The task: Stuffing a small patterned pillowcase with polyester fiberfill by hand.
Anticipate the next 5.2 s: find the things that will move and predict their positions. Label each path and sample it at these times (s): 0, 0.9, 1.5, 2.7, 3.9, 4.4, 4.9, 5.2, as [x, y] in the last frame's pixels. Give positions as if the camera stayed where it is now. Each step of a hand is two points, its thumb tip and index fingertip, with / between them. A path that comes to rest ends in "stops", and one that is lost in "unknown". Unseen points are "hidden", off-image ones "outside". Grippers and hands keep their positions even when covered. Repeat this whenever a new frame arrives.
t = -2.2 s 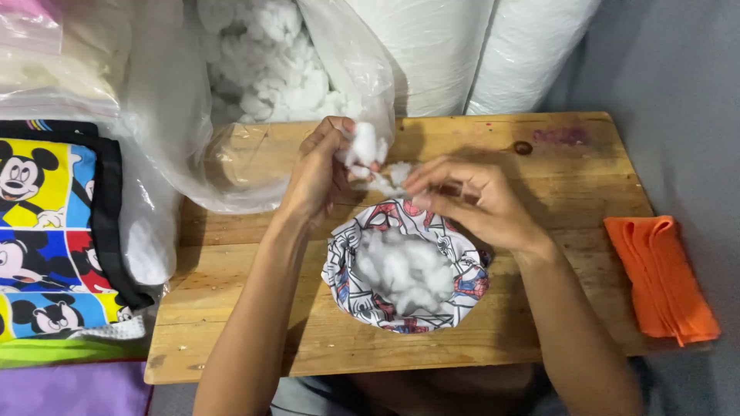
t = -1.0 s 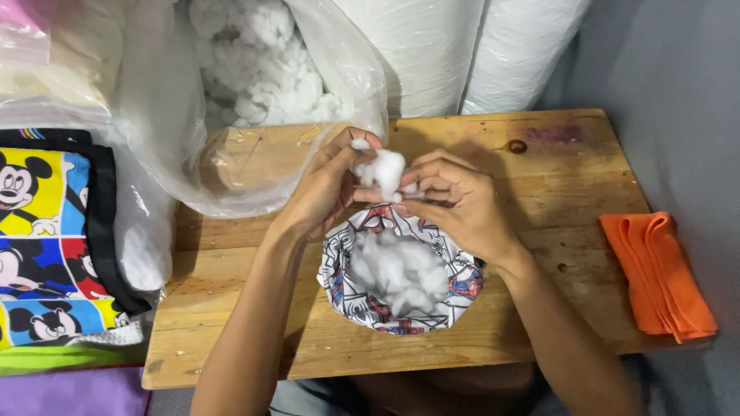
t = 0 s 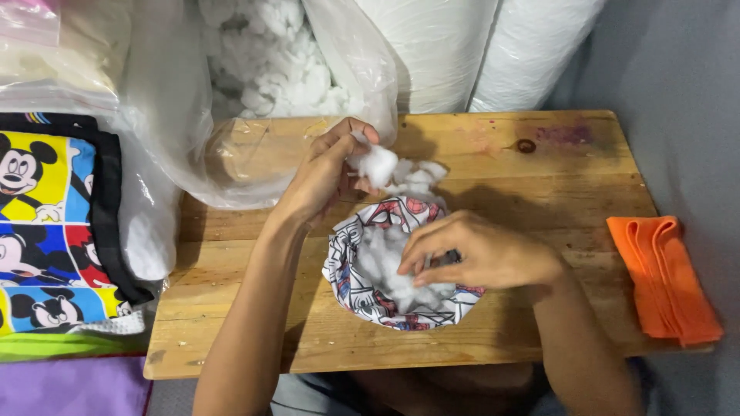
white fiberfill clump: [375, 163] [355, 146] [394, 171] [426, 195] hidden hidden hidden hidden
white fiberfill clump: [417, 178] [417, 178] [417, 178] [417, 178] [417, 178] [417, 178] [388, 187] [411, 176]
left hand: [364, 150]/[375, 141] [375, 141]/[377, 135] [399, 182]/[406, 157] [417, 233]/[418, 195] [379, 217]/[375, 204] [382, 224]/[374, 211] [386, 199]/[388, 183] [382, 180]/[386, 165]
right hand: [409, 286]/[400, 280] [453, 222]/[467, 198] [412, 251]/[401, 247] [434, 203]/[440, 177] [412, 237]/[397, 242] [408, 216]/[399, 211] [419, 195]/[410, 171] [441, 178]/[438, 158]

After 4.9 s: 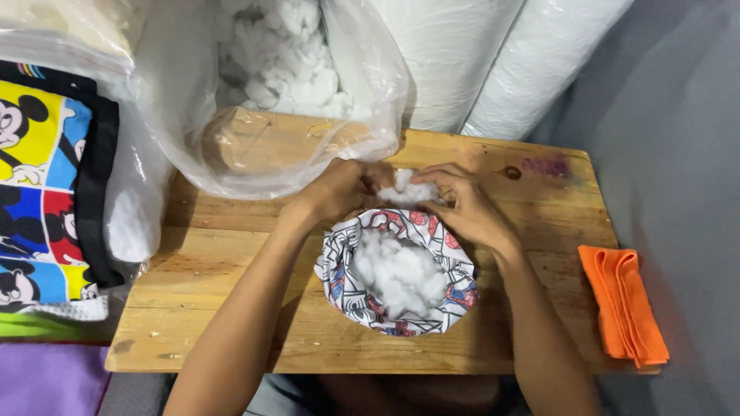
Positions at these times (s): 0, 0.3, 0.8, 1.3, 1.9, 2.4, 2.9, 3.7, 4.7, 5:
white fiberfill clump: [408, 190] [425, 183] [429, 183] [423, 186] [451, 192] [458, 168] [452, 179] [478, 173] [467, 176] [465, 182]
left hand: [386, 204]/[389, 190] [385, 185]/[389, 172] [380, 180]/[382, 172] [392, 193]/[394, 177] [417, 280]/[426, 247] [429, 195]/[416, 138] [422, 173]/[421, 158] [420, 249]/[428, 234] [410, 267]/[403, 260] [422, 279]/[420, 276]
right hand: [420, 204]/[413, 180] [439, 191]/[438, 172] [456, 198]/[458, 163] [415, 201]/[411, 169] [438, 207]/[435, 175] [448, 179]/[454, 154] [444, 193]/[450, 168] [467, 180]/[476, 153] [458, 185]/[462, 158] [454, 193]/[457, 165]

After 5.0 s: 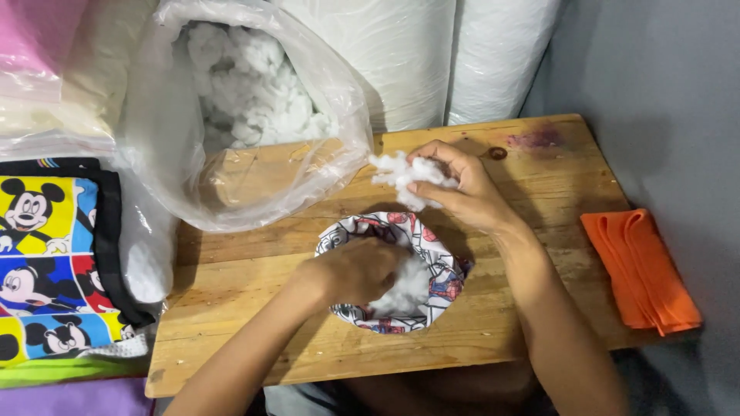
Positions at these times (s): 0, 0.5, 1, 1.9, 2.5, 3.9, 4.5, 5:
white fiberfill clump: [413, 177] [408, 191] [411, 224] [446, 233] [393, 210] [401, 194] [430, 175] [413, 188]
left hand: [399, 277]/[402, 274] [366, 226]/[362, 170] [357, 205]/[356, 187] [389, 268]/[392, 244] [378, 261]/[368, 184] [406, 253]/[410, 228] [399, 274]/[395, 227] [413, 255]/[407, 246]
right hand: [408, 190]/[406, 162] [409, 202]/[400, 178] [407, 244]/[397, 211] [449, 250]/[425, 217] [392, 228]/[386, 193] [390, 190]/[420, 187] [421, 164]/[438, 142] [396, 187]/[422, 170]

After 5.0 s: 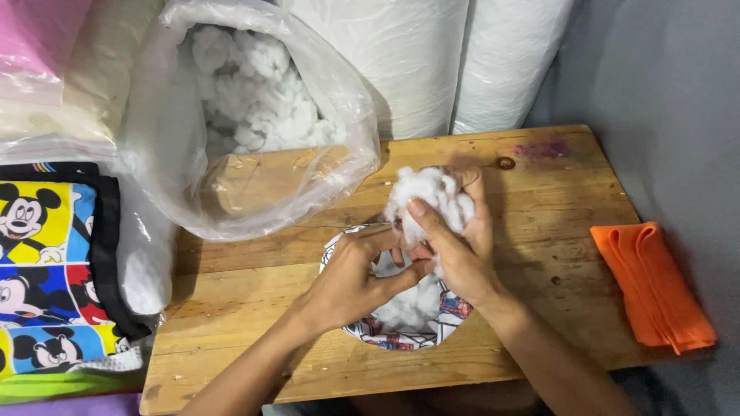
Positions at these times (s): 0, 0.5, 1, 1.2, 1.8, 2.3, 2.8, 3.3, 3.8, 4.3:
white fiberfill clump: [428, 201] [422, 203] [409, 211] [410, 205] [408, 210] [454, 185] [436, 203] [422, 214] [455, 204] [459, 200]
left hand: [426, 270]/[419, 261] [389, 246]/[384, 241] [357, 211]/[352, 199] [379, 225]/[385, 202] [386, 224]/[386, 207] [371, 241]/[373, 225] [401, 261]/[404, 261] [393, 230]/[396, 199] [337, 172]/[338, 175] [383, 314]/[390, 250]
right hand: [411, 200]/[437, 183] [404, 214]/[440, 140] [410, 215]/[399, 186] [402, 209]/[401, 180] [389, 242]/[388, 186] [437, 187]/[445, 160] [420, 214]/[421, 185] [408, 232]/[408, 204] [439, 216]/[434, 188] [440, 213]/[438, 187]

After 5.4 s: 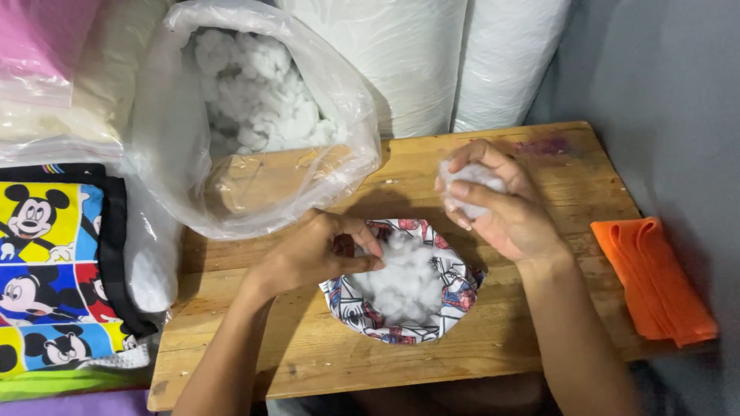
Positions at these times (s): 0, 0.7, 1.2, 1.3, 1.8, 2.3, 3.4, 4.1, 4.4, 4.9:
white fiberfill clump: [471, 188] [415, 206] [419, 215] [418, 210] [427, 205] [443, 190] [419, 220] [422, 212] [406, 223] [407, 230]
left hand: [377, 269]/[382, 251] [399, 260]/[384, 183] [386, 221]/[384, 207] [379, 220]/[377, 207] [372, 213]/[368, 192] [388, 265]/[386, 245] [346, 190]/[348, 184] [386, 297]/[382, 272] [403, 251]/[399, 198] [401, 251]/[404, 212]
right hand: [452, 191]/[451, 169] [417, 229]/[401, 186] [414, 227]/[407, 209] [419, 221]/[411, 203] [419, 220]/[409, 200] [446, 213]/[431, 165] [413, 232]/[396, 190] [421, 236]/[401, 196] [407, 246]/[392, 183] [406, 253]/[397, 190]

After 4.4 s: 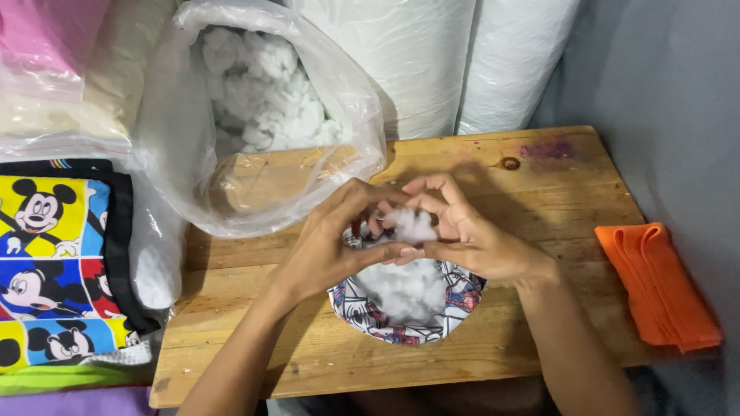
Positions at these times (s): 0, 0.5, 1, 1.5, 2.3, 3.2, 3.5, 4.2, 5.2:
patterned Spider-Man pillowcase: [405, 285] [405, 285] [405, 285] [405, 285] [399, 283] [391, 287] stops
white fiberfill clump: [412, 224] [413, 231] [410, 226] [437, 205] hidden hidden hidden hidden hidden
left hand: [409, 251]/[405, 199] [406, 252]/[411, 212] [393, 235]/[395, 219] [385, 236]/[387, 215] [360, 241]/[348, 236] [364, 249]/[354, 245] [357, 245]/[349, 239] [358, 246]/[344, 243] [358, 246]/[344, 246]
right hand: [412, 247]/[399, 184] [411, 254]/[403, 191] [416, 243]/[402, 211] [445, 214]/[439, 191] [391, 255]/[386, 255] [413, 289]/[397, 286] [396, 274]/[393, 268] [393, 288]/[391, 285] [393, 309]/[377, 274]

